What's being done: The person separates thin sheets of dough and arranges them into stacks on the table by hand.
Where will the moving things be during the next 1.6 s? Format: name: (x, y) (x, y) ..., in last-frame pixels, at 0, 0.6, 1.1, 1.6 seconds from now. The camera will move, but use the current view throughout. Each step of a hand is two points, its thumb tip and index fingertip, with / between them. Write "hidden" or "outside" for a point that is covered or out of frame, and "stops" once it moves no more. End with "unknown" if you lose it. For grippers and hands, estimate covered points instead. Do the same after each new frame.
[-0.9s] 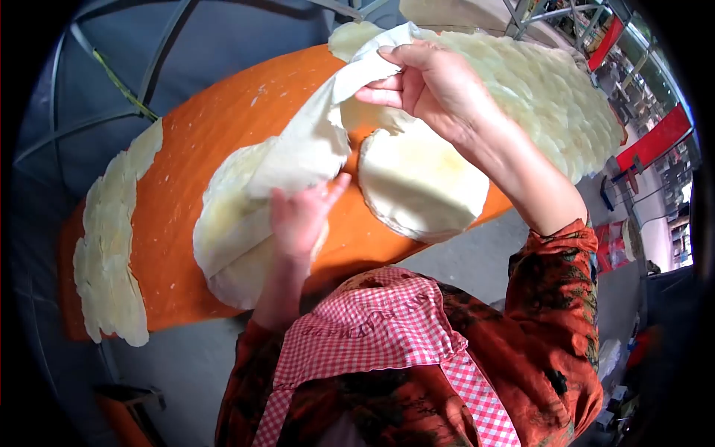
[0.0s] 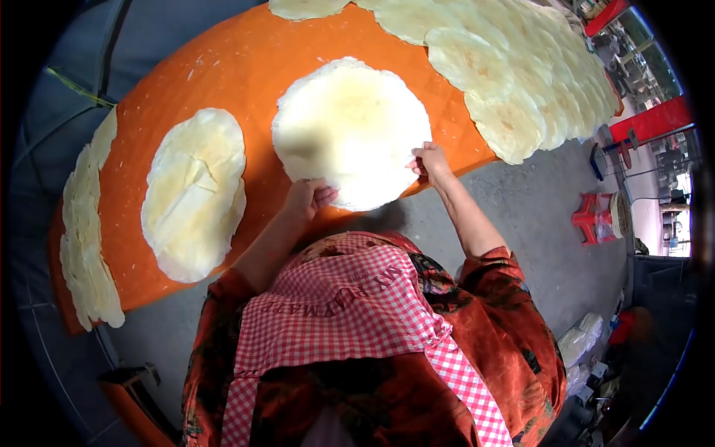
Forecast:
thin round dough sheet: (190, 182) (190, 182) (175, 197) (180, 220)
left hand: (325, 179)/(326, 177) (331, 211)/(332, 216) (200, 280)/(195, 284) (204, 279)/(208, 271)
right hand: (414, 150)/(414, 152) (388, 151)/(395, 123) (212, 180)/(218, 176) (230, 248)/(226, 247)

